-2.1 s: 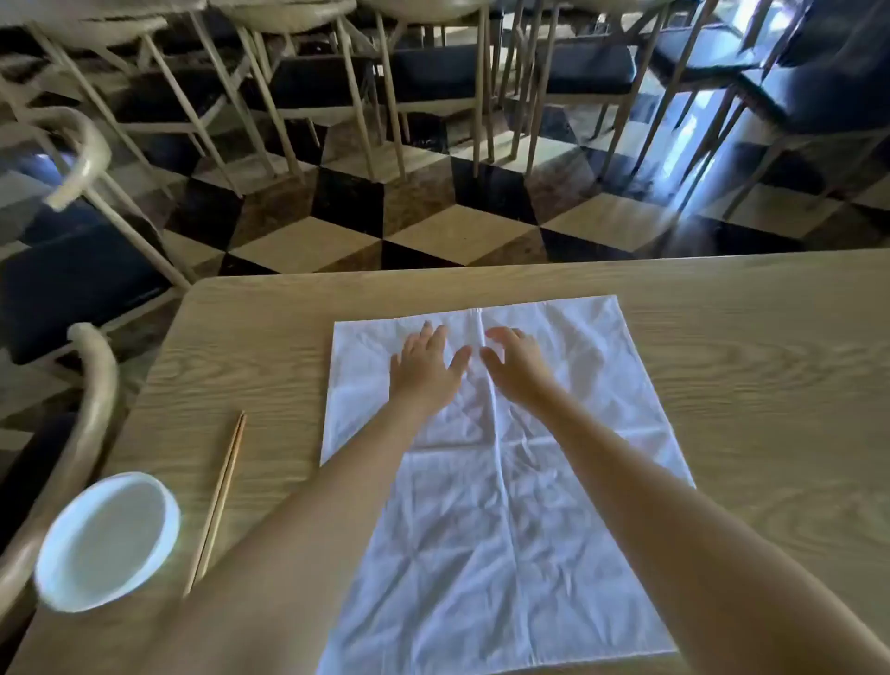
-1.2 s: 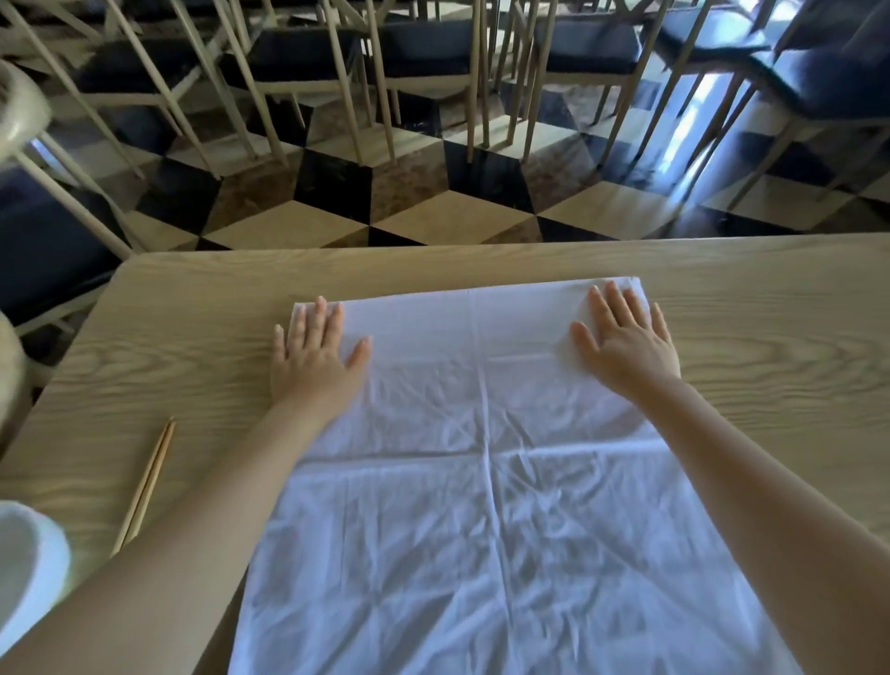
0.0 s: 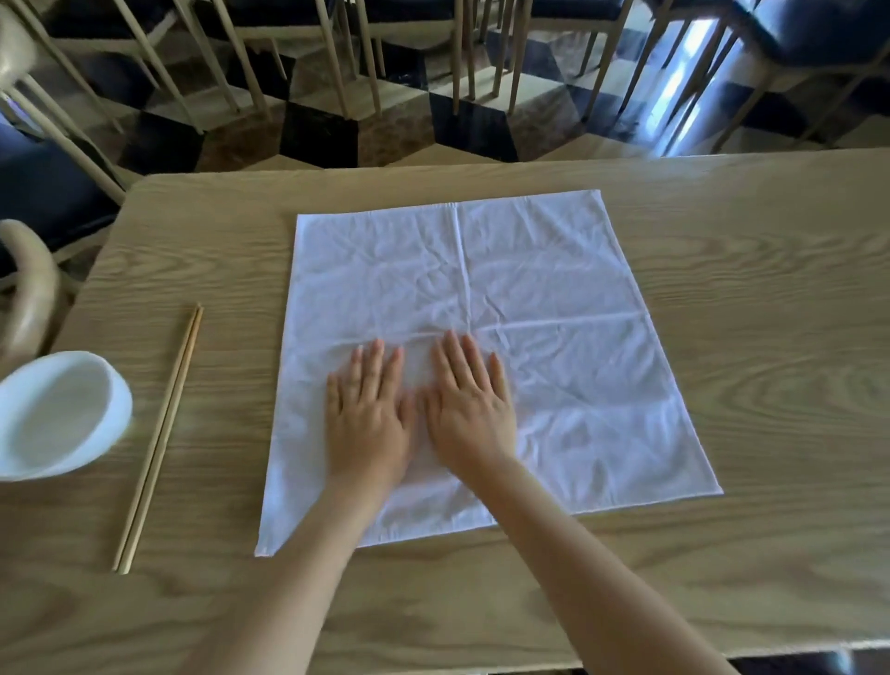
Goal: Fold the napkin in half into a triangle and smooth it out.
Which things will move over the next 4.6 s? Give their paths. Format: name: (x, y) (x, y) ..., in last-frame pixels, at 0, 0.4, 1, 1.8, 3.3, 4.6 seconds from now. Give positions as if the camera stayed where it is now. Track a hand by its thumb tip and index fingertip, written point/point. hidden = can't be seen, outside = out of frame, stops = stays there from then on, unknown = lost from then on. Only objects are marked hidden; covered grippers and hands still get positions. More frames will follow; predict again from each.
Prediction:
white cloth napkin: (473, 348) (473, 348) (472, 350) (505, 331) (502, 312) (496, 282)
left hand: (408, 392)/(394, 360) (353, 424)/(322, 379) (296, 498)/(281, 436) (511, 214)/(518, 219) (596, 191)/(585, 195) (424, 250)/(420, 235)
right hand: (427, 389)/(440, 349) (589, 434)/(606, 380) (379, 561)/(382, 487) (562, 277)/(557, 299) (610, 236)/(623, 238) (463, 213)/(465, 198)

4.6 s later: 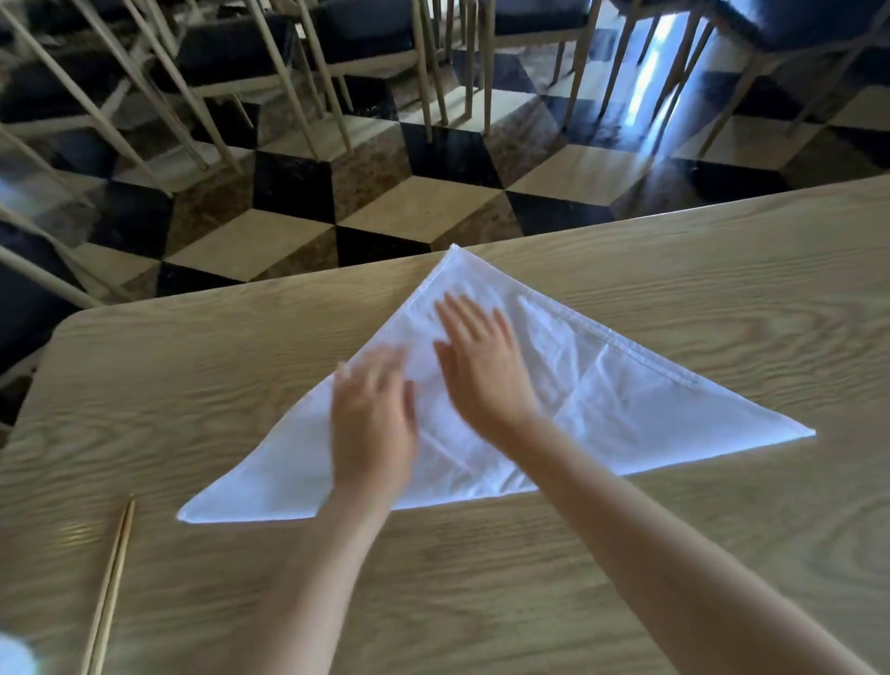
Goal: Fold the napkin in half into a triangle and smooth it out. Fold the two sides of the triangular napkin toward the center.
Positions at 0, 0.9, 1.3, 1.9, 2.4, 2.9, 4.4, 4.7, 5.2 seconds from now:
white cloth napkin: (494, 404) (481, 395) (483, 398) (483, 398) (483, 398) (487, 396) (528, 379) stops
left hand: (399, 385)/(394, 358) (369, 431)/(342, 382) (411, 479)/(400, 426) (360, 504)/(363, 469) (236, 542)/(276, 514) (207, 515)/(227, 502) (461, 250)/(459, 265) (458, 253)/(453, 248) (493, 380)/(485, 323)
right hand: (442, 337)/(443, 306) (594, 389)/(599, 334) (428, 499)/(436, 438) (451, 525)/(462, 456) (483, 522)/(476, 488) (494, 496)/(493, 497) (493, 512)/(505, 520) (502, 498)/(509, 516) (497, 492)/(506, 517)

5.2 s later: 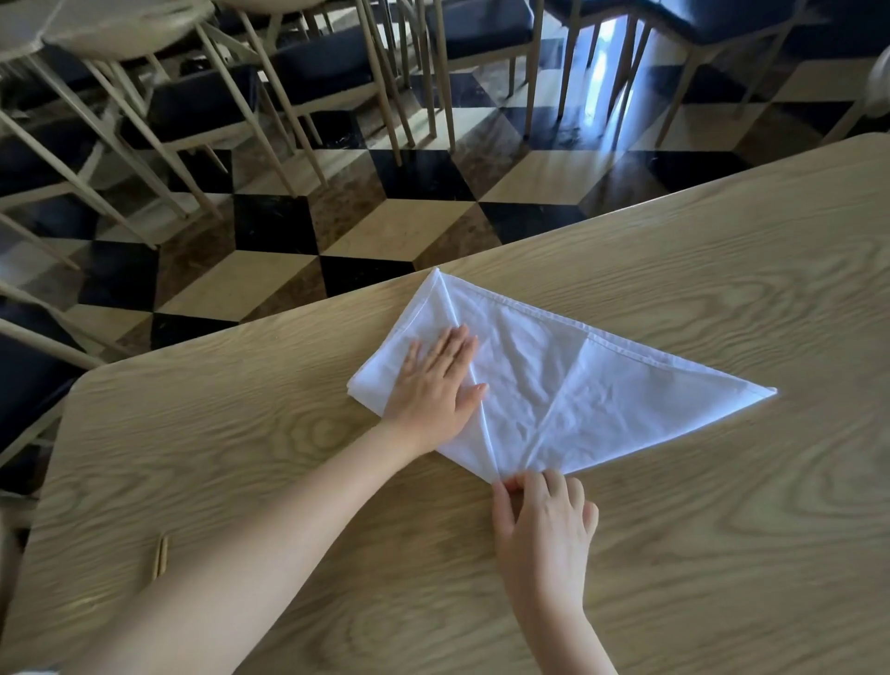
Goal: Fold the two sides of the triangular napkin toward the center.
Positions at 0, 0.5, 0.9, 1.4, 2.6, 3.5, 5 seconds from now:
white cloth napkin: (517, 379) (519, 377) (517, 378) (516, 374) (513, 372) (544, 477) (541, 484)
left hand: (482, 383)/(468, 331) (457, 315)/(442, 277) (463, 350)/(466, 309) (478, 374)/(456, 310) (373, 389)/(387, 393) outside (600, 487)/(601, 444)
right hand: (498, 483)/(509, 505) (504, 491)/(514, 510) (491, 478)/(500, 443) (449, 497)/(480, 444) (521, 491)/(507, 488) (685, 480)/(674, 470) (636, 492)/(670, 462)

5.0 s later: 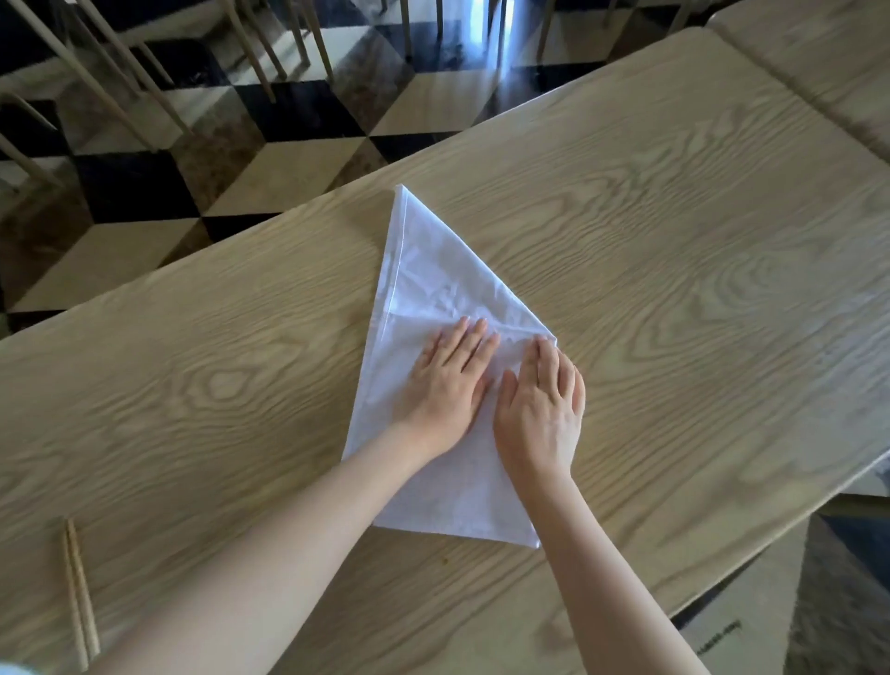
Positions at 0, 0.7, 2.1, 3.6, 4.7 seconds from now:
white cloth napkin: (445, 390) (445, 398) (445, 429) stops
left hand: (485, 375)/(485, 341) (466, 273)/(458, 259) (343, 427)/(378, 412) (351, 476)/(383, 454) (354, 467)/(368, 451)
right hand: (513, 373)/(540, 343) (522, 369)/(552, 346) (544, 374)/(555, 345) (538, 350)/(527, 359) (555, 347)/(529, 342)

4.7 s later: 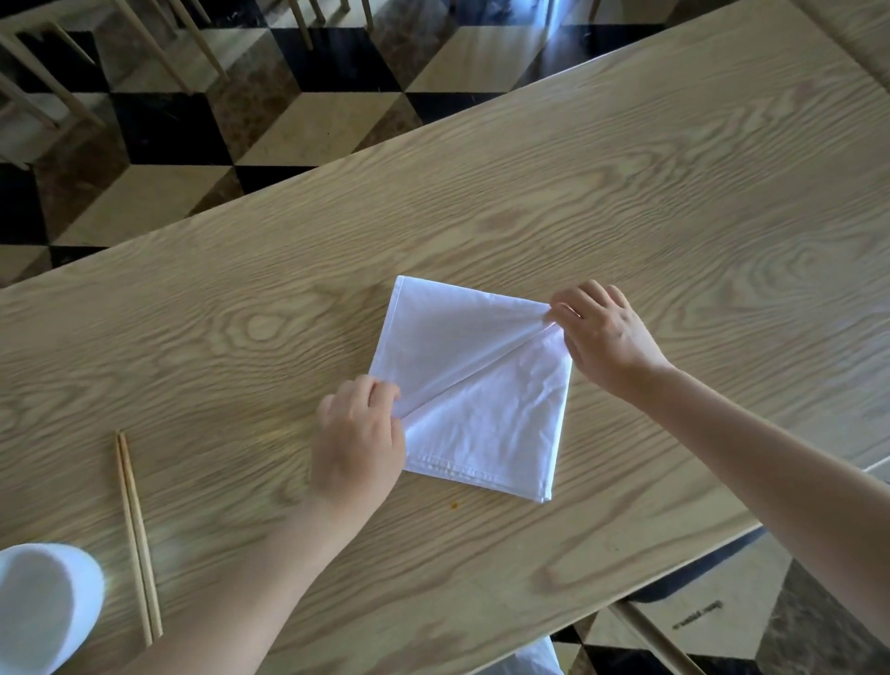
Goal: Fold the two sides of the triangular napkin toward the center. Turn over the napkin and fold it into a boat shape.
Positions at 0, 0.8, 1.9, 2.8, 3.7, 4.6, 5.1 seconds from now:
white cloth napkin: (469, 387) (467, 382) (475, 386) (483, 389) (498, 295) (364, 188) (334, 215)
left hand: (380, 413)/(393, 401) (436, 409)/(390, 363) (409, 403)/(390, 365) (543, 306)/(546, 299) (511, 197)/(465, 221) (295, 193)/(285, 207) (265, 260)/(295, 240)
right hand: (581, 320)/(555, 313) (531, 330)/(532, 288) (455, 352)/(448, 311) (559, 306)/(564, 313) (516, 146)/(516, 177) (388, 122)/(449, 134) (421, 227)/(376, 214)

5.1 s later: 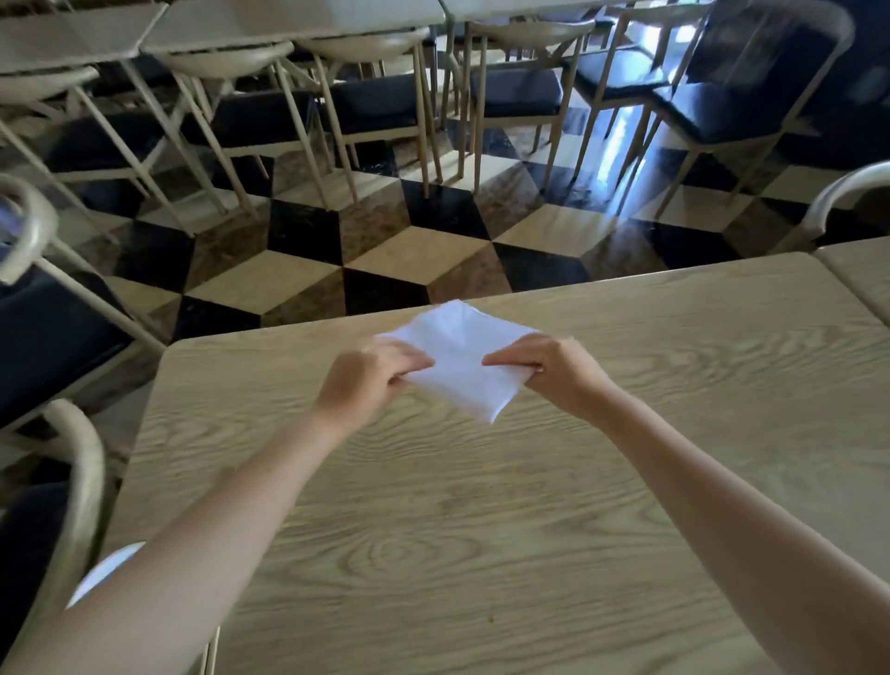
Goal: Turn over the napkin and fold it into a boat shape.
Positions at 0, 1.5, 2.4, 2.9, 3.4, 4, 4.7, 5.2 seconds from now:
white cloth napkin: (459, 356) (455, 424) (454, 427) (455, 427) (454, 425) (448, 418) stops
left hand: (403, 375)/(426, 365) (397, 420)/(388, 432) (403, 450)/(392, 417) (443, 388)/(430, 388) (428, 383)/(428, 374) (430, 361)/(437, 371) (437, 386)/(436, 365) (447, 373)/(442, 367)
right hand: (517, 379)/(488, 363) (493, 400)/(503, 404) (499, 445)/(493, 409) (475, 392)/(482, 394) (453, 369)/(454, 374) (442, 364)/(441, 361) (441, 378)/(446, 385) (449, 360)/(439, 354)

